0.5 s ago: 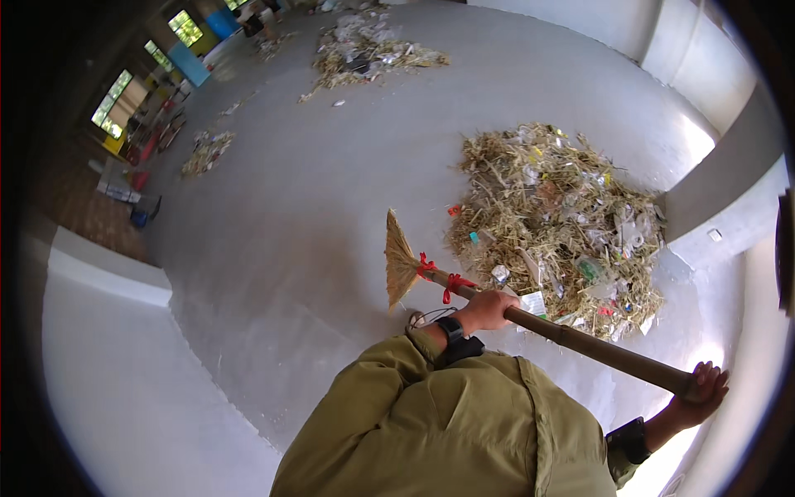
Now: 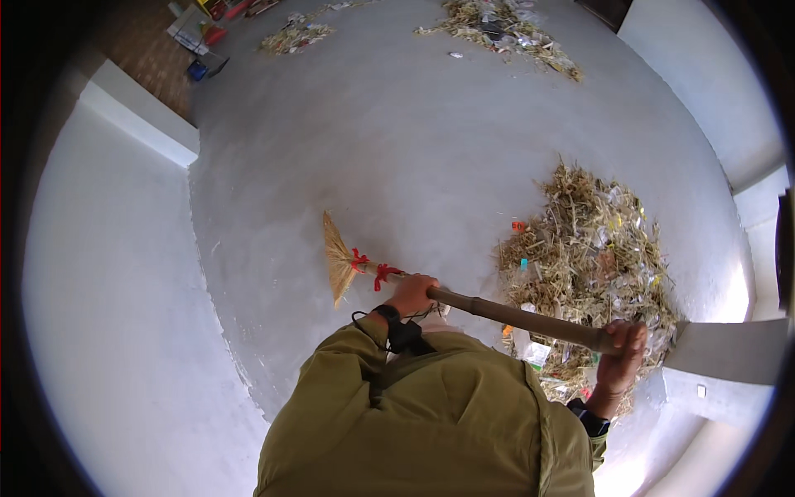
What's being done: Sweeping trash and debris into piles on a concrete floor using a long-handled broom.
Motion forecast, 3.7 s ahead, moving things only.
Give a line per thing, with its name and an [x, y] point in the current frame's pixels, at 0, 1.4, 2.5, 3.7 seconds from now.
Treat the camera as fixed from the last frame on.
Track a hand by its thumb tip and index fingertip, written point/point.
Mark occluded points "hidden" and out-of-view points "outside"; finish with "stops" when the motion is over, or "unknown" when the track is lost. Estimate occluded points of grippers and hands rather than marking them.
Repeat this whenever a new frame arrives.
straw broom with bamboo handle and red ties: [445, 297] [550, 343] [579, 262] [522, 123]
left hand: [434, 296]/[434, 291] [528, 340]/[533, 335] [561, 283]/[560, 278] [506, 155]/[507, 153]
right hand: [639, 341]/[629, 336] outside [694, 407]/[696, 391] [638, 142]/[637, 158]

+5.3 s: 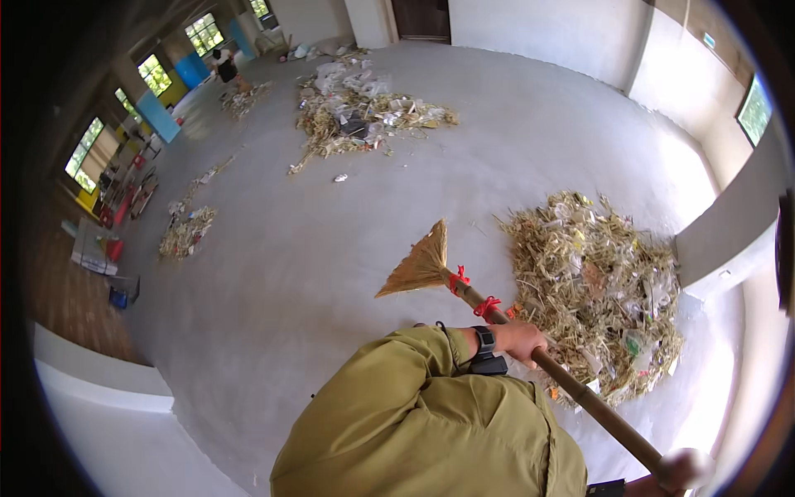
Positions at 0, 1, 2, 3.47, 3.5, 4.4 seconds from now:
straw broom with bamboo handle and red ties: [532, 349] [393, 270] [388, 178] [378, 114] [377, 112] [373, 73]
left hand: [532, 367]/[534, 354] [403, 288]/[399, 284] [393, 222]/[385, 220] [377, 173]/[375, 176] [377, 171]/[375, 174] [383, 101]/[382, 99]
right hand: [687, 488]/[677, 489] [601, 185]/[590, 191] [498, 80]/[501, 87] [413, 35]/[415, 38] [412, 34]/[414, 37] [439, 2]/[447, 4]

